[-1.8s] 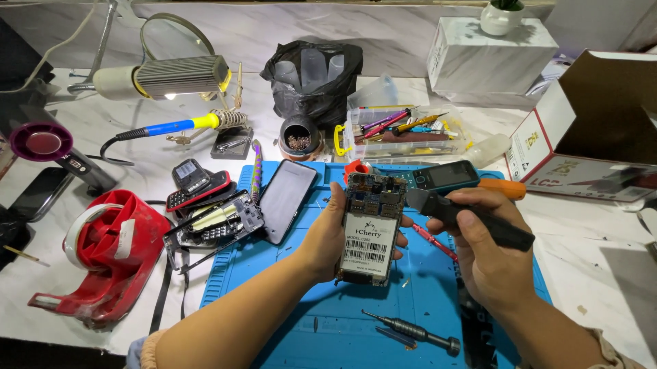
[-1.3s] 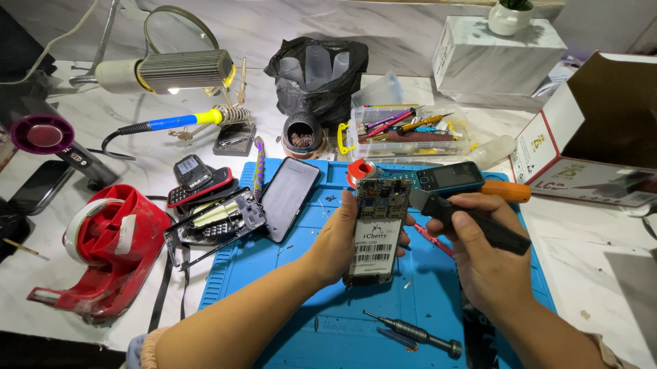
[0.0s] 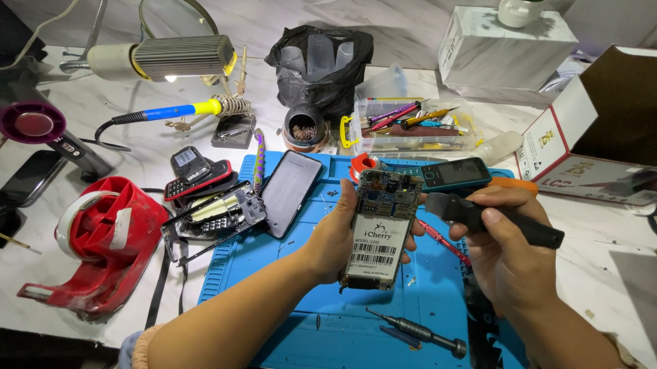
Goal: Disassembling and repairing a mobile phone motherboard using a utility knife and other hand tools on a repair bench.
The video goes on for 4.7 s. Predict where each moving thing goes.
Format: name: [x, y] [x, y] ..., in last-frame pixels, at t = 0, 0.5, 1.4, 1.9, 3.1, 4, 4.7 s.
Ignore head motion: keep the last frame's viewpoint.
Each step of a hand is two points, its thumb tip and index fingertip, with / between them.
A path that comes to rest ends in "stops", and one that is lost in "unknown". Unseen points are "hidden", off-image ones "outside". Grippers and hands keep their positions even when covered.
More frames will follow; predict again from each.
opened iCherry phone with exposed motherboard: [379, 231] [384, 230] [380, 232] [381, 235] [382, 239] [381, 250] [387, 250]
black-handled utility knife: [495, 221] [494, 223] [483, 213] [478, 223] [509, 220] [483, 207] [482, 206]
left hand: [344, 180]/[422, 198] [353, 185]/[419, 209] [358, 182]/[411, 215] [368, 193]/[406, 229] [361, 188]/[419, 229] [367, 188]/[434, 235] [365, 190]/[438, 231]
right hand: [486, 213]/[480, 203] [485, 215]/[478, 205] [471, 205]/[468, 196] [457, 215]/[452, 211] [492, 213]/[487, 205] [477, 198]/[475, 197] [477, 198]/[470, 191]

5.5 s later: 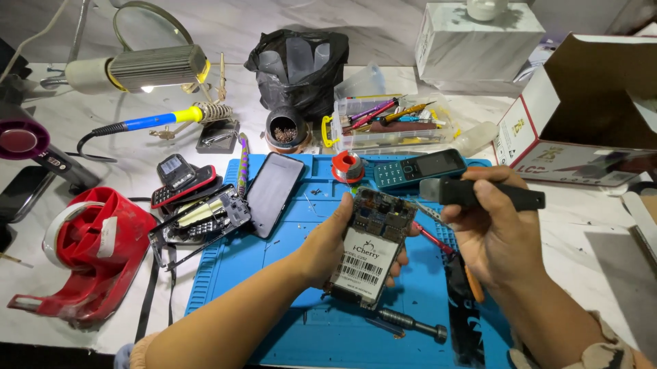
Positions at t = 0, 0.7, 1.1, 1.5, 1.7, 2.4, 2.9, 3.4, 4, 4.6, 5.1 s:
opened iCherry phone with exposed motherboard: [372, 247] [361, 232] [360, 230] [356, 230] [359, 230] [355, 238] [363, 239] [358, 239] [357, 253] stops
black-handled utility knife: [481, 195] [473, 219] [464, 220] [455, 207] [454, 220] [449, 204] [476, 211] [471, 208] [460, 209] [460, 208] [458, 203]
left hand: [347, 193]/[415, 232] [330, 185]/[397, 214] [335, 191]/[388, 211] [334, 180]/[390, 220] [335, 185]/[390, 212] [334, 178]/[400, 229] [337, 184]/[404, 227] [341, 185]/[396, 233] [350, 197]/[395, 260] [349, 196]/[400, 259] [354, 202]/[404, 257]
right hand: [477, 185]/[479, 184] [459, 208]/[456, 202] [444, 215]/[440, 205] [441, 204]/[439, 196] [434, 211]/[430, 206] [441, 195]/[439, 192] [458, 201]/[453, 195] [453, 205]/[448, 196] [452, 204]/[448, 202] [452, 203]/[450, 200] [450, 197]/[447, 198]

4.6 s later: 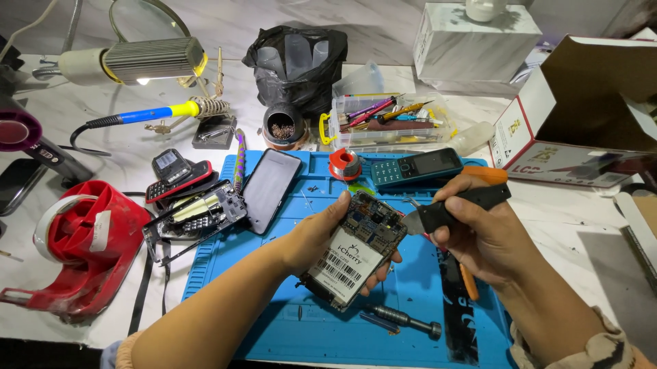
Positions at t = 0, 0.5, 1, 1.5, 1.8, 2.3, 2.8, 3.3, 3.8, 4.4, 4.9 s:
opened iCherry phone with exposed motherboard: [357, 249] [357, 252] [353, 251] [351, 259] [355, 259] [351, 230] [358, 242] [359, 243] stops
black-handled utility knife: [457, 207] [455, 203] [465, 214] [448, 215] [449, 213] [466, 214] [474, 230] [463, 231] [459, 237] [461, 226] [449, 227]
left hand: [347, 193]/[397, 257] [352, 200]/[401, 256] [348, 195]/[389, 255] [355, 204]/[387, 266] [359, 199]/[391, 264] [342, 191]/[375, 238] [365, 214]/[368, 259] [365, 215]/[370, 259] [366, 213]/[370, 258] [368, 217]/[366, 257] [369, 214]/[377, 259]
right hand: [449, 202]/[447, 200] [447, 196]/[444, 197] [447, 223]/[436, 215] [435, 211]/[432, 212] [436, 210]/[426, 209] [446, 219]/[441, 209] [460, 236]/[451, 219] [445, 236]/[437, 221] [438, 244]/[429, 225] [447, 230]/[439, 215] [436, 231]/[425, 218]

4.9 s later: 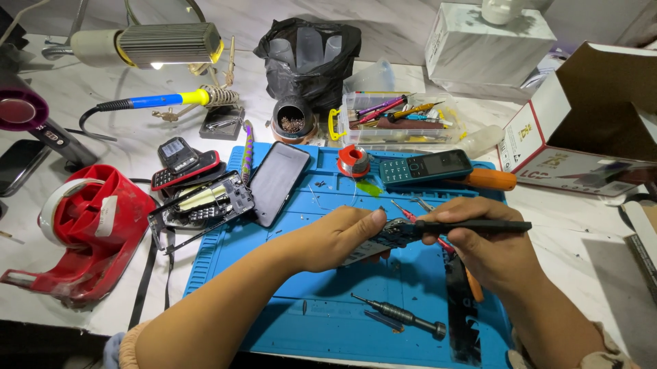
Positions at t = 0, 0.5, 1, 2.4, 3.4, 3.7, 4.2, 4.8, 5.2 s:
opened iCherry phone with exposed motherboard: [370, 244] [369, 237] [373, 226] [390, 232] [393, 239] [394, 242] [392, 246] [379, 252] [377, 260]
black-handled utility knife: [464, 227] [448, 255] [438, 245] [448, 224] [436, 219] [437, 220] [442, 215] [440, 220] [428, 221]
left hand: [384, 210]/[387, 256] [376, 202]/[376, 255] [345, 168]/[386, 158] [363, 191]/[396, 169] [372, 200]/[408, 183] [375, 207]/[414, 187] [378, 205]/[415, 192] [373, 195]/[415, 193] [383, 197]/[421, 200]
right hand: [450, 231]/[441, 217] [432, 266]/[416, 251] [427, 247]/[417, 225] [431, 226]/[423, 207] [429, 223]/[418, 206] [430, 228]/[417, 210] [432, 220]/[428, 205] [428, 222]/[428, 210] [418, 227]/[419, 213]

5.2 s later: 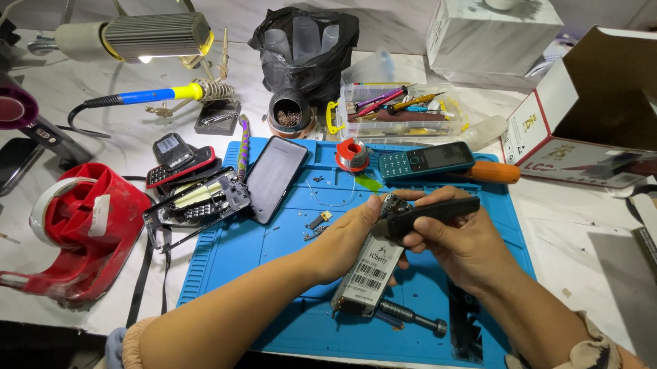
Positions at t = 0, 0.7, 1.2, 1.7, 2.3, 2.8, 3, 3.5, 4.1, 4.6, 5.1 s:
opened iCherry phone with exposed motherboard: [374, 256] [375, 250] [377, 253] [380, 249] [378, 253] [378, 252] [375, 252] [374, 259] [388, 216] [372, 214] [367, 220]
black-handled utility knife: [427, 216] [437, 215] [429, 213] [437, 217] [429, 216] [449, 215] [454, 220] [430, 215] [453, 196] [415, 225] [407, 235]
left hand: [379, 192]/[419, 194] [374, 187]/[417, 182] [375, 191]/[416, 188] [374, 194]/[411, 182] [375, 191]/[416, 187] [377, 195]/[419, 188] [377, 198]/[421, 190] [380, 201]/[417, 204] [366, 186]/[372, 158] [350, 193]/[368, 163] [352, 189]/[372, 188]
right hand: [417, 223]/[417, 208] [428, 218]/[425, 206] [422, 217]/[422, 203] [427, 220]/[427, 207] [420, 222]/[418, 206] [439, 217]/[438, 204] [437, 218]/[444, 208] [422, 221]/[423, 205] [454, 202]/[458, 184] [418, 229]/[399, 210] [392, 240]/[388, 220]

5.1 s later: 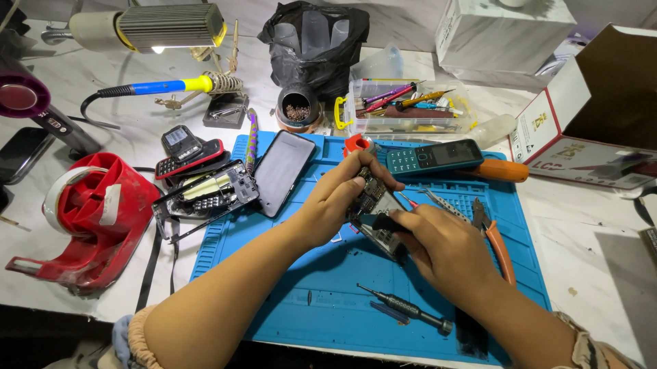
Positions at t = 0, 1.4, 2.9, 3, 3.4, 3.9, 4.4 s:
opened iCherry phone with exposed motherboard: [378, 213] [378, 214] [380, 222] [378, 222] [388, 222] [389, 216] [406, 237]
black-handled utility knife: [416, 230] [410, 231] [411, 236] [412, 236] [394, 257] [440, 194] [459, 197]
left hand: [363, 182]/[383, 181] [369, 188]/[392, 186] [367, 190]/[389, 193] [367, 190]/[389, 192] [372, 186]/[394, 190] [372, 182]/[393, 172] [381, 197]/[416, 214]
right hand: [401, 234]/[397, 214] [401, 229]/[401, 223] [393, 229]/[392, 230] [395, 227]/[392, 229] [376, 252]/[378, 254] [418, 228]/[441, 183] [431, 222]/[456, 187]

